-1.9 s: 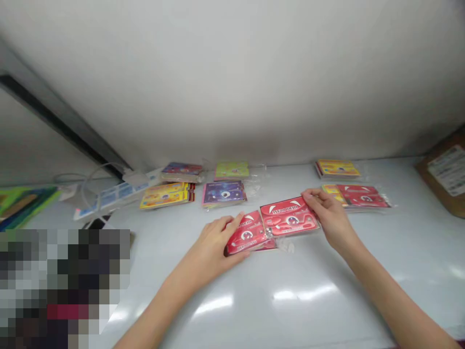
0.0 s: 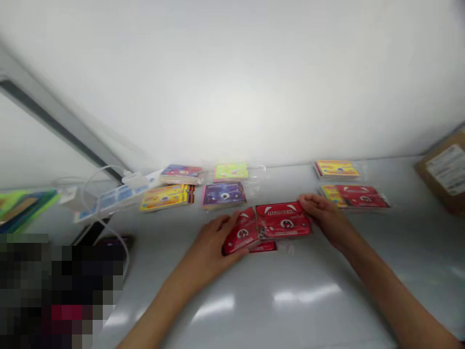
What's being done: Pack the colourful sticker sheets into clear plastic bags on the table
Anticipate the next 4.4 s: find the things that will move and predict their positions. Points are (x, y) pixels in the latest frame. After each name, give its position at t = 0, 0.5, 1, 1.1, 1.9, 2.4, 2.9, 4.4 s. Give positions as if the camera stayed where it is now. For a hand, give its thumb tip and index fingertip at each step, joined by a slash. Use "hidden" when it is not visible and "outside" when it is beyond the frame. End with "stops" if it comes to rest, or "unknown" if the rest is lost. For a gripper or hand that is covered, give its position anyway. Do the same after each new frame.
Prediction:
clear plastic bag of sticker sheets: (243, 232) (241, 234) (242, 240) (242, 241) (240, 241) (239, 242) (239, 242) (246, 241)
stack of red sticker sheets: (283, 220) (279, 223) (282, 239) (278, 240) (275, 240) (272, 237) (271, 238) (256, 239)
left hand: (245, 249)/(241, 211) (246, 253)/(244, 216) (249, 258)/(252, 221) (250, 261)/(253, 222) (249, 261)/(251, 223) stops
right hand: (299, 201)/(299, 205) (293, 204)/(293, 208) (279, 225)/(273, 225) (277, 227)/(270, 227) (279, 230)/(269, 218) (283, 232)/(272, 219) (282, 233)/(269, 222) (269, 232)/(277, 240)

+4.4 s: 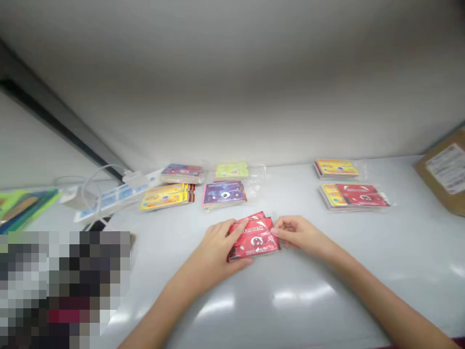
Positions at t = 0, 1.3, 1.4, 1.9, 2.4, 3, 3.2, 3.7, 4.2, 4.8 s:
right hand: (270, 231)/(277, 239) (270, 237)/(257, 233) (271, 237)/(257, 233) (274, 229)/(264, 231) (286, 223)/(278, 218) (285, 224)/(278, 223) (284, 225)/(279, 224) (283, 224)/(277, 224) (283, 224)/(277, 224) (296, 232)/(283, 230)

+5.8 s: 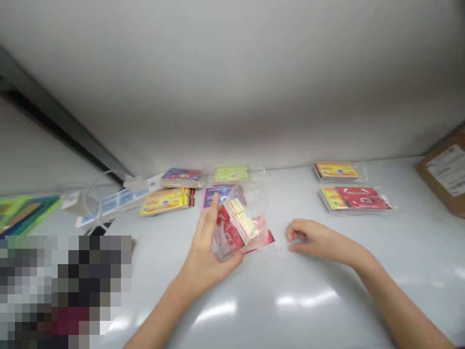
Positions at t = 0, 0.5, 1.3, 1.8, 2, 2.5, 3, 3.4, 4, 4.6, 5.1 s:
clear plastic bag of sticker sheets: (234, 227) (218, 230) (226, 226) (229, 230) (228, 229) (230, 226) (243, 240) (244, 241) (248, 244) stops
left hand: (241, 244)/(216, 196) (241, 238)/(193, 195) (238, 235)/(228, 202) (240, 238)/(236, 212) (239, 238)/(233, 205) (243, 237)/(214, 191) (247, 256)/(246, 212) (249, 256)/(249, 212) (251, 260)/(254, 222) stops
right hand: (295, 247)/(292, 245) (294, 246)/(292, 245) (295, 246)/(292, 244) (294, 245)/(292, 244) (295, 243)/(294, 244) (292, 219)/(287, 219) (292, 213)/(288, 211) (291, 214)/(287, 211) (284, 222)/(277, 220) (292, 214)/(287, 215) (285, 238)/(276, 230)

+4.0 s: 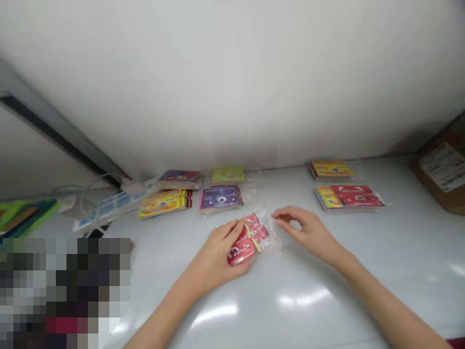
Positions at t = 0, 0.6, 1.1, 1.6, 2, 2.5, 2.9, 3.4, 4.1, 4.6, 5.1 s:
right hand: (279, 221)/(272, 220) (287, 213)/(283, 214) (280, 237)/(272, 230) (280, 232)/(278, 235) (289, 210)/(285, 210) (284, 214)/(279, 214) (283, 215)/(278, 215) (281, 217)/(276, 218) (279, 220)/(273, 220) (281, 219)/(273, 208) (276, 232)/(267, 216)

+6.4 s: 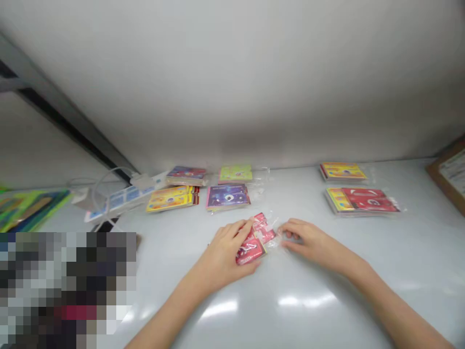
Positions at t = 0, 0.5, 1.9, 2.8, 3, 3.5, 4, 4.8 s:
right hand: (284, 243)/(279, 240) (283, 242)/(276, 237) (282, 241)/(276, 238) (292, 248)/(287, 248) (295, 243)/(287, 244) (286, 230)/(283, 232) (290, 224)/(285, 225) (288, 245)/(281, 241)

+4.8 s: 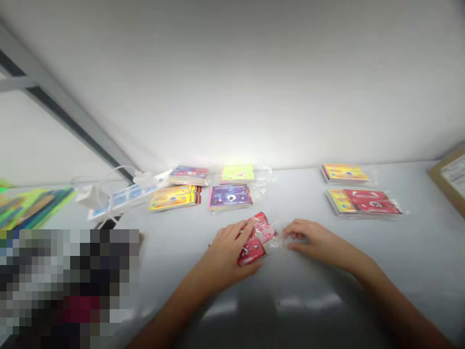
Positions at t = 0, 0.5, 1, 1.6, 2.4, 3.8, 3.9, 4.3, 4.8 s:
clear plastic bag of sticker sheets: (251, 247) (251, 247) (251, 247) (251, 246) (250, 247) (244, 239) stops
left hand: (259, 265)/(257, 226) (260, 265)/(258, 226) (259, 264)/(256, 226) (258, 264)/(256, 225) (257, 264)/(256, 225) (251, 253)/(248, 216) stops
right hand: (290, 245)/(283, 241) (287, 249)/(283, 245) (287, 244)/(285, 247) (287, 241)/(288, 245) (293, 220)/(287, 221) (284, 239)/(277, 238) stops

